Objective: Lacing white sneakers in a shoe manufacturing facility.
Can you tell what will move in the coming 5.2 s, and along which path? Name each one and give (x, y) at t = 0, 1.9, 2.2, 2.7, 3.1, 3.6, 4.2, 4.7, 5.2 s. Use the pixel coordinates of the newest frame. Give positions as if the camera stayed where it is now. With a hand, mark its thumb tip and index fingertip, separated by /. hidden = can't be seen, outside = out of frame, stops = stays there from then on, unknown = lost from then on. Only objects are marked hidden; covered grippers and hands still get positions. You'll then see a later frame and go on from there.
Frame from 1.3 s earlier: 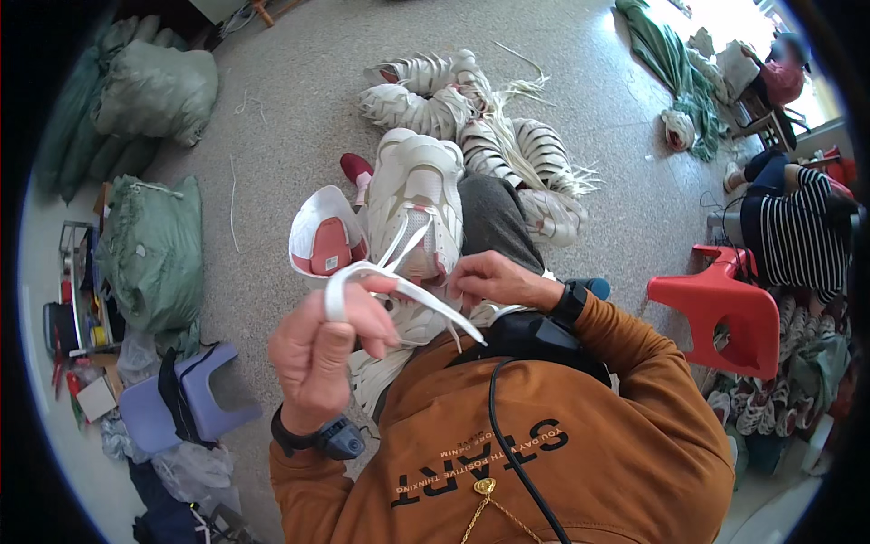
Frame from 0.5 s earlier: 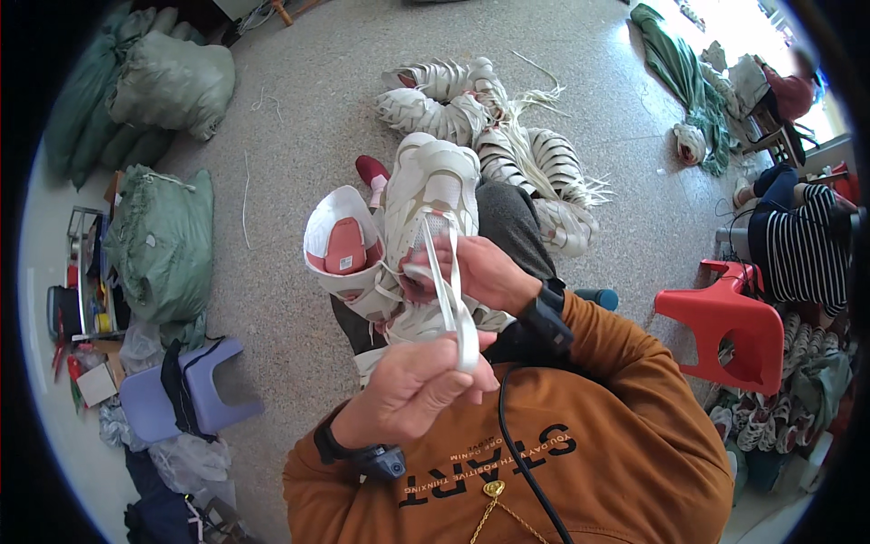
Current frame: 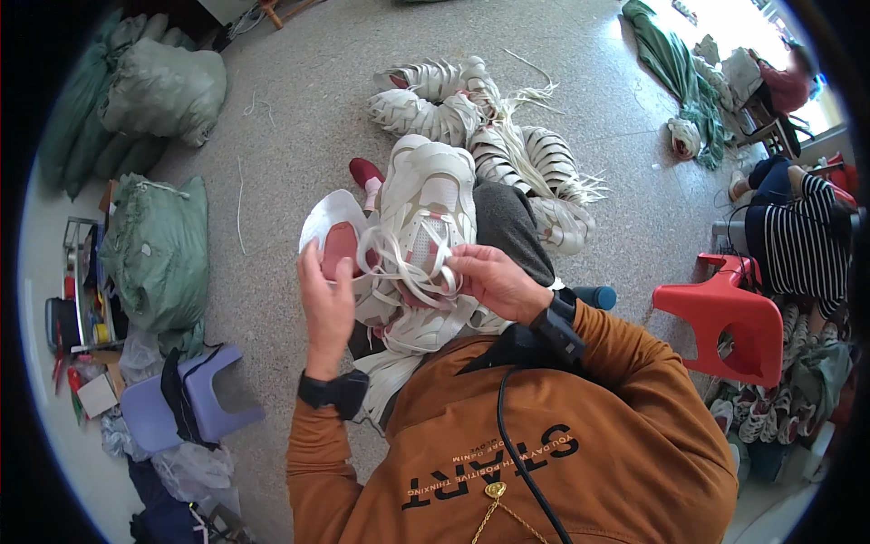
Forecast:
white flat shoelace: (411, 267) (430, 233) (427, 242) (436, 236) (433, 227) (440, 235) (432, 233) stops
left hand: (337, 256)/(342, 250) (418, 235)/(407, 221) (411, 249)/(406, 238) (401, 241)/(396, 238) (375, 232)/(368, 244) (387, 239)/(376, 236) (454, 258)/(444, 247) (456, 258)/(445, 238) (460, 257)/(448, 238)
right hand: (451, 256)/(441, 261) (466, 237)/(478, 234) (443, 256)/(468, 241) (469, 241)/(480, 260) (578, 203)/(580, 232) (659, 228)/(652, 235) (547, 224)/(539, 227) (472, 245)/(471, 247) (474, 239)/(477, 241)

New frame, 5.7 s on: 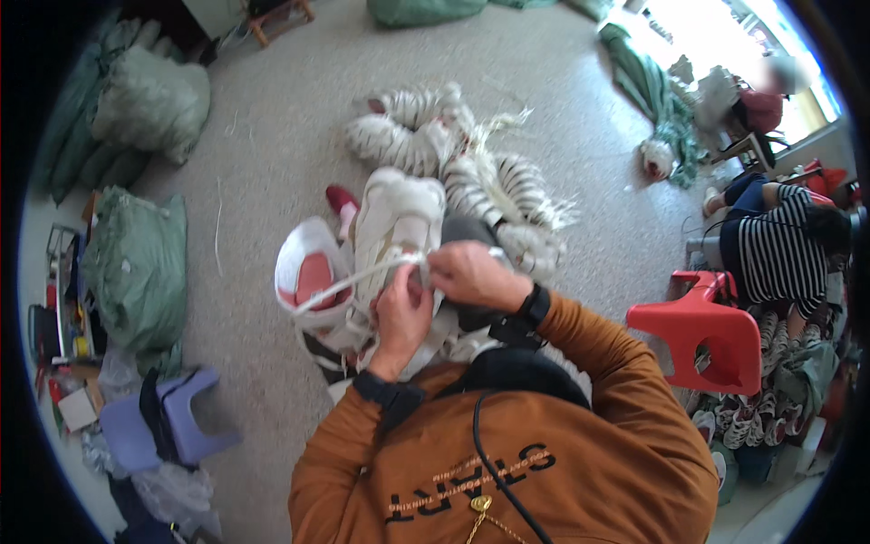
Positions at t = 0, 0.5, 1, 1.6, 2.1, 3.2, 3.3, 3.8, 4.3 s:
white flat shoelace: (405, 258) (408, 258) (407, 257) (389, 280) (405, 270) (409, 264) (411, 264) (377, 285) (413, 271)
left hand: (427, 288)/(417, 266) (413, 279)/(421, 268) (421, 272)/(421, 267) (311, 352)/(312, 352) (401, 291)/(396, 279) (403, 277)/(405, 268) (402, 275)/(404, 267) (275, 365)/(276, 364) (397, 265)/(397, 243)
right hand: (439, 273)/(440, 267) (429, 275)/(439, 270) (430, 279)/(438, 271) (443, 260)/(445, 248) (437, 277)/(437, 268) (430, 281)/(437, 274) (427, 282)/(434, 274) (433, 279)/(434, 262) (435, 297)/(430, 275)

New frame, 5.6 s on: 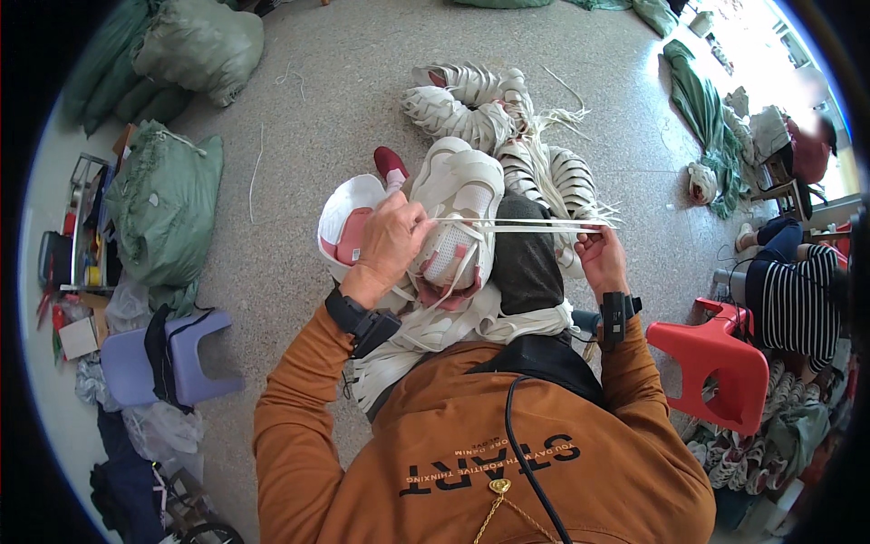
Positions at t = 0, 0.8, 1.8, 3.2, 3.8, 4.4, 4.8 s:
white flat shoelace: (483, 224) (480, 223) (473, 219) (467, 228) (476, 246) (458, 234) (458, 239)
left hand: (426, 220)/(424, 217) (434, 211)/(429, 213) (428, 229)/(427, 218) (437, 230)/(432, 229) (446, 215)/(451, 201) (448, 233)/(444, 222) (440, 233)/(436, 220)
right hand: (602, 224)/(589, 221) (564, 239)/(556, 236) (465, 250)/(464, 233) (499, 276)/(500, 298) (563, 258)/(566, 255) (474, 245)/(483, 258) (486, 279)/(495, 295)

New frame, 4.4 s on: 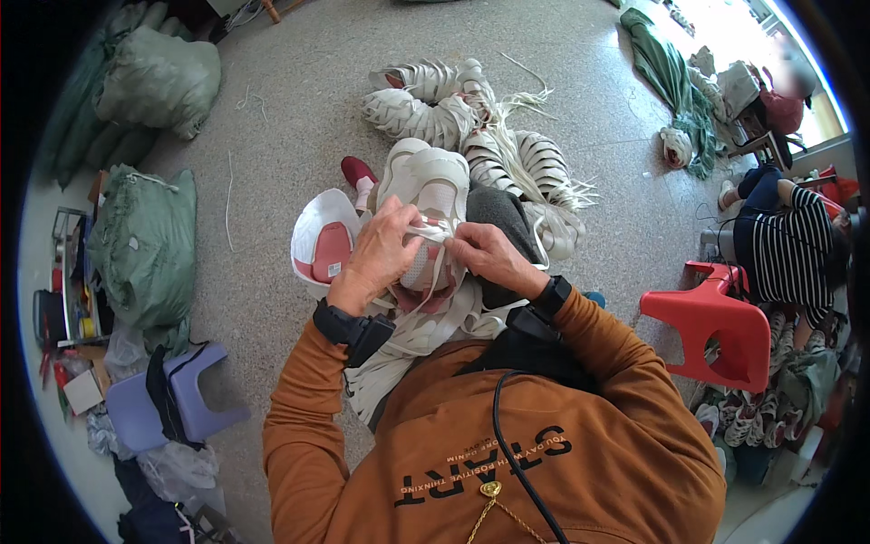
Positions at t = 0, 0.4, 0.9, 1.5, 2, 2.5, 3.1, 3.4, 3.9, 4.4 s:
white flat shoelace: (431, 234) (431, 239) (442, 249) (415, 251) (422, 237) (421, 234) (425, 234) (434, 234) (418, 232) (424, 235)
left hand: (420, 234)/(415, 223) (412, 235)/(406, 223) (431, 259)/(428, 249) (334, 244)/(350, 229) (209, 260)/(214, 254) (242, 245)/(239, 253) (401, 231)/(396, 233) (406, 235)/(402, 235) (455, 271)/(446, 262) (447, 254)/(453, 248)
right hand: (448, 242)/(460, 254) (465, 275)/(477, 290) (443, 317)/(453, 315) (475, 295)/(484, 300) (594, 231)/(600, 262) (695, 191)/(685, 194) (496, 253)/(488, 252) (472, 249)/(468, 252) (460, 245)/(467, 242) (464, 251)/(469, 248)

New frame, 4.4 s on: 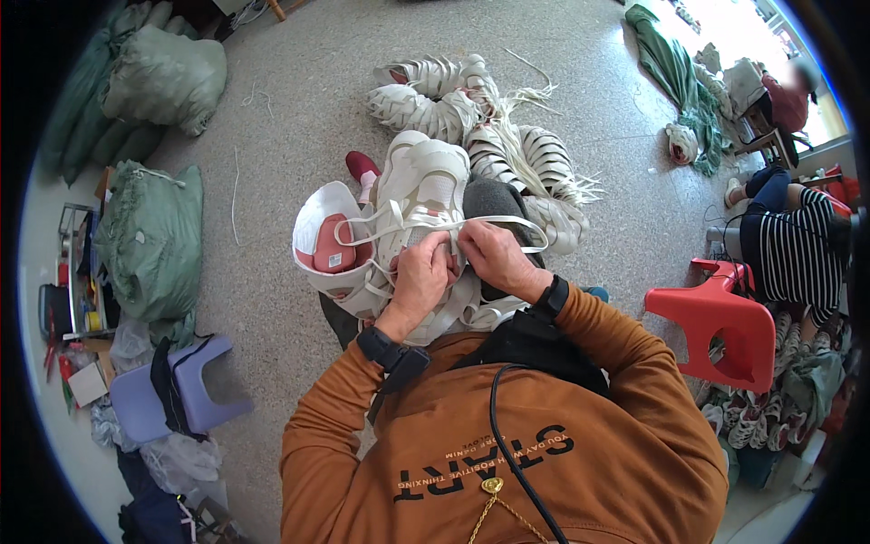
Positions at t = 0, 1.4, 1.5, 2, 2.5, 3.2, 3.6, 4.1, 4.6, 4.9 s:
white flat shoelace: (424, 226) (428, 235) (428, 237) (426, 236) (427, 234) (432, 232) (398, 258) (414, 224) (405, 216) (404, 219)
left hand: (447, 245)/(453, 239) (418, 236)/(422, 225) (418, 234)/(419, 222) (419, 225)/(406, 209) (410, 225)/(398, 201) (427, 249)/(422, 237) (292, 322)/(287, 323) (413, 244)/(399, 226) (404, 231)/(401, 214) (400, 230)/(398, 228)
right hand: (463, 242)/(469, 239) (443, 257)/(445, 258) (440, 250)/(440, 251) (440, 267)/(437, 271) (450, 246)/(446, 252) (443, 262)/(461, 250) (459, 254)/(463, 231) (440, 250)/(438, 236) (428, 230)/(413, 228) (415, 230)/(418, 231)

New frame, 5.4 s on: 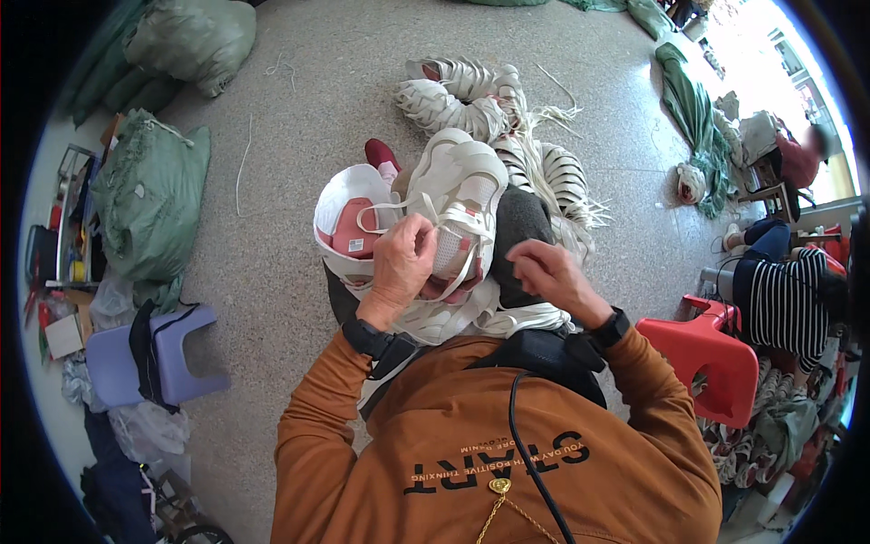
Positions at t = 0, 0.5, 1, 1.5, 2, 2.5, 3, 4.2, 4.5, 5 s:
white flat shoelace: (454, 228) (452, 235) (469, 238) (463, 239) (460, 239) (457, 237) (465, 240) (457, 242) stops
left hand: (432, 229)/(424, 232) (433, 236)/(425, 237) (437, 218)/(430, 212) (446, 226)/(434, 235) (435, 233)/(428, 226) (438, 235)/(429, 227) (448, 231)/(432, 223) (435, 230)/(445, 215) (436, 236)/(447, 222) (458, 238)/(447, 228)
right hand: (518, 262)/(512, 266) (504, 262)/(516, 268) (553, 262)/(552, 256) (476, 255)/(493, 252) (509, 273)/(519, 271) (484, 252)/(486, 254) (468, 266)/(486, 238) (474, 267)/(484, 267) (475, 277)/(486, 274) (467, 278)/(478, 276)

